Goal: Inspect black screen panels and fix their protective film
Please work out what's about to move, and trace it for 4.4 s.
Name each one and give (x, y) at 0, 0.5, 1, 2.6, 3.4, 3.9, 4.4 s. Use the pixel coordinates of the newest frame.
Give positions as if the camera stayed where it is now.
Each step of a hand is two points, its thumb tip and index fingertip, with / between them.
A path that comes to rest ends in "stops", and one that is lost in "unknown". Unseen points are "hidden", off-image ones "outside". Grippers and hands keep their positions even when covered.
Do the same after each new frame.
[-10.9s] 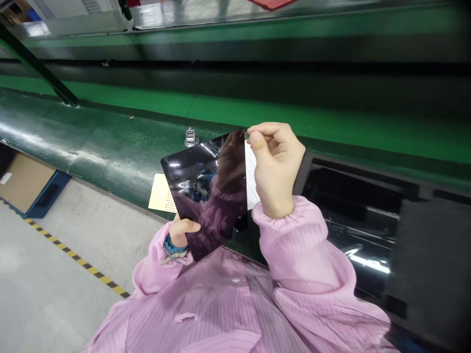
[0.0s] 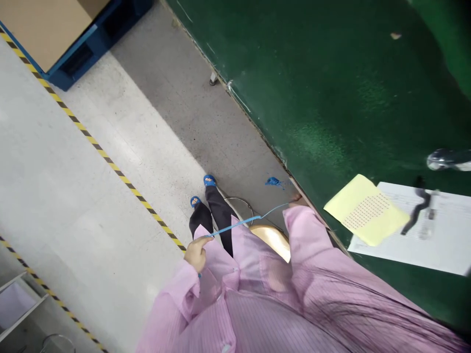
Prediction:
blue coiled grounding cord: (247, 221) (245, 204) (257, 184) (289, 188) (289, 194) (296, 214) (289, 212)
left hand: (201, 252)/(216, 238) (222, 208)/(230, 198) (299, 180)/(305, 176) (281, 182)/(285, 183) (289, 185)/(292, 187) unknown

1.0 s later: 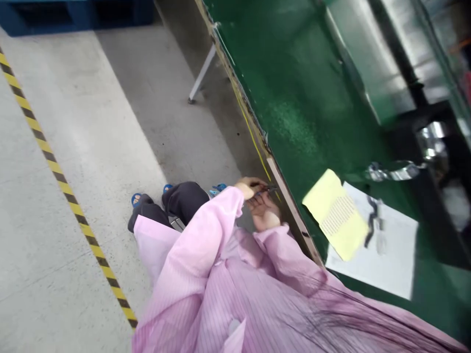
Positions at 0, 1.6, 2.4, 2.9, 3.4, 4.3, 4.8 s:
blue coiled grounding cord: (219, 189) (253, 193) (252, 200) (262, 219) (250, 224) (255, 255) (262, 254)
left hand: (262, 186)/(267, 184) (245, 185)/(248, 188) (254, 188)/(257, 190) unknown

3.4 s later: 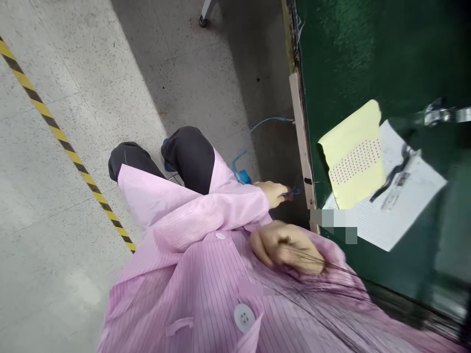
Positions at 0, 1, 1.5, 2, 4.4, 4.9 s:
blue coiled grounding cord: (243, 175) (241, 199) (247, 197) (240, 185) (309, 220) (287, 219)
left hand: (282, 197)/(284, 197) (240, 182)/(234, 189) (253, 194)/(254, 177) (243, 218)/(248, 187) (232, 189)/(229, 178) (258, 164)/(259, 158)

